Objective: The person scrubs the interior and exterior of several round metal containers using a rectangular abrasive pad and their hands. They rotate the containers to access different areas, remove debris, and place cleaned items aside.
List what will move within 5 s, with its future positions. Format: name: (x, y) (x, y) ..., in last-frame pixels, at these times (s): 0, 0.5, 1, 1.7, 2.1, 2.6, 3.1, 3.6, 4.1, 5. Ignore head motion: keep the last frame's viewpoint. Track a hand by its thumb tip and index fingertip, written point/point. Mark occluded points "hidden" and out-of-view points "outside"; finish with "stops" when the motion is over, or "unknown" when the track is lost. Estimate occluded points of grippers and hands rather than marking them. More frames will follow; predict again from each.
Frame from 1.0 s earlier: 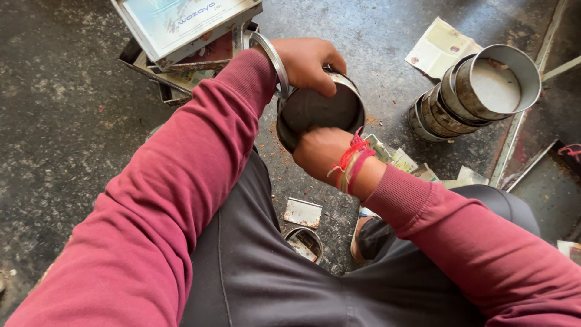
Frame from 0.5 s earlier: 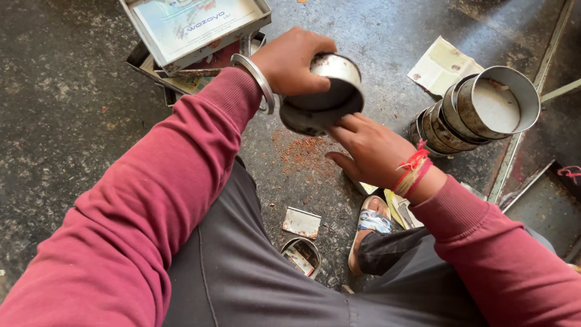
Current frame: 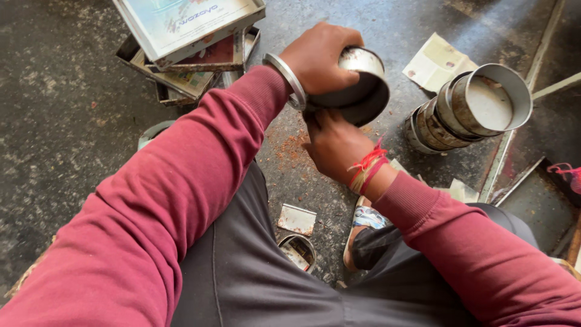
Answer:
round metal tin: (350, 88) (327, 99) (322, 92) (322, 102) (322, 103) (320, 104) (319, 106) (325, 103) (367, 77) (314, 110)
small pale yellowish lump: hidden hidden (403, 75) (423, 98) (445, 95) (436, 99) hidden hidden hidden hidden
left hand: (354, 72)/(358, 46) (339, 82)/(340, 58) (336, 71)/(328, 51) (335, 83)/(331, 60) (334, 85)/(331, 63) (333, 87)/(331, 64) (332, 87)/(330, 66) (337, 82)/(330, 61) (361, 63)/(363, 34) (347, 78)/(332, 72)
right hand: (304, 148)/(308, 114) (318, 162)/(318, 145) (436, 71)/(397, 75) (430, 84)/(438, 83) (468, 55)/(448, 88) (441, 83)/(439, 99) (441, 69)/(436, 99) (401, 101)/(399, 113) (320, 136)/(327, 101) (313, 162)/(303, 148)

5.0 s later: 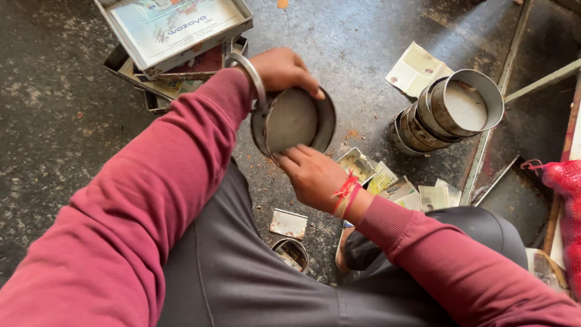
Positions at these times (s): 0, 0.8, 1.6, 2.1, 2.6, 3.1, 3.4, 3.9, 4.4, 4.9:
round metal tin: (293, 122) (319, 108) (359, 45) (283, 110) (306, 92) (309, 92) (311, 87) (312, 89) (316, 95) (319, 101)
left hand: (322, 90)/(309, 85) (333, 61)/(311, 10) (343, 40)/(332, 17) (295, 99)/(289, 65) (313, 81)/(299, 64) (316, 83)/(306, 53) (317, 83)/(312, 48) (323, 76)/(308, 49) (318, 72)/(316, 25) (323, 78)/(328, 21)
right hand: (294, 172)/(283, 158) (312, 151)/(306, 140) (333, 101)/(331, 91) (340, 148)/(340, 142) (366, 172)/(370, 168) (366, 163)/(367, 149) (367, 163)/(369, 144) (378, 124)/(381, 131) (367, 190)/(374, 184) (348, 154)/(339, 148)

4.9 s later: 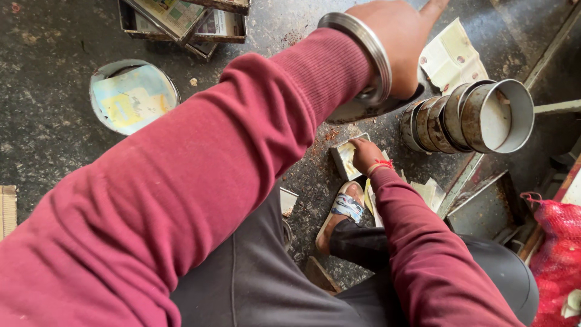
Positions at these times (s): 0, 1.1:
round metal tin: (377, 98) (391, 92)
left hand: (399, 70)/outside (386, 75)/outside
right hand: (357, 151)/(348, 139) (340, 154)/(346, 136)

